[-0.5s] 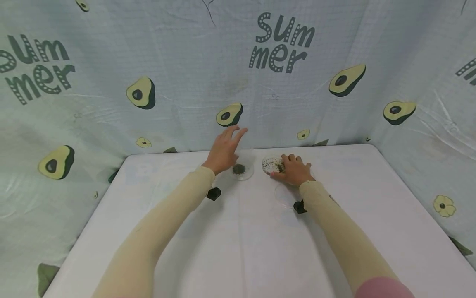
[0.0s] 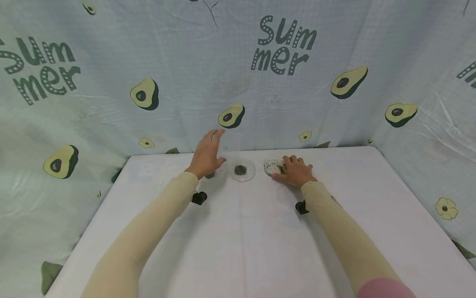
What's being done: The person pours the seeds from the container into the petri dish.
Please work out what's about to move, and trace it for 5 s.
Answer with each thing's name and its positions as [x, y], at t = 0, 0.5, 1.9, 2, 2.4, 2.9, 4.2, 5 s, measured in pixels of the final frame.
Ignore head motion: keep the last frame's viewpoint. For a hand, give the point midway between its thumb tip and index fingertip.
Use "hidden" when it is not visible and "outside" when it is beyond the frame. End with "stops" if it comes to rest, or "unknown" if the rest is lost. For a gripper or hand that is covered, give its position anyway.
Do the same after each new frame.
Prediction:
clear plastic seed container: [220, 149] [204, 150] [173, 167] stops
left hand: [222, 145] [202, 146] [167, 163] [168, 163] [177, 158] [196, 159] [211, 166] [212, 168]

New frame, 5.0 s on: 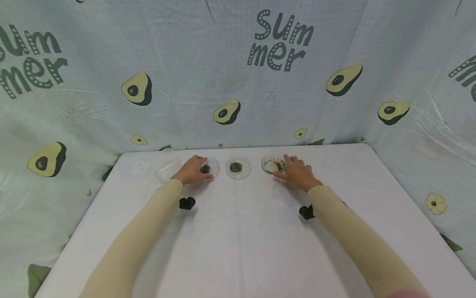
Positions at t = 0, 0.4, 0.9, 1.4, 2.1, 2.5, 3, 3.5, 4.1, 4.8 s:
clear petri dish lid: [283, 191] [283, 191] [283, 191] [283, 191] [283, 191] [284, 189] [282, 188] [280, 184] [278, 180] [275, 176]
right hand: [276, 164] [276, 170] [277, 177] [279, 184] [280, 191] [279, 191] [279, 188] [276, 183] [275, 179] [272, 176]

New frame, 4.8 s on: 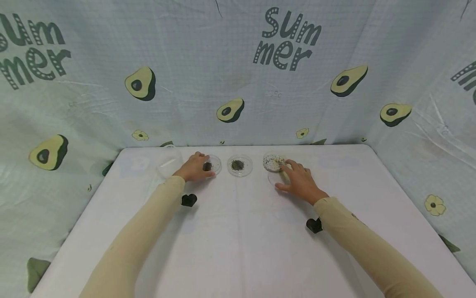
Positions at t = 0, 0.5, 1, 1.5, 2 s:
clear petri dish lid: [279, 175] [278, 171] [276, 169] [274, 166] hidden

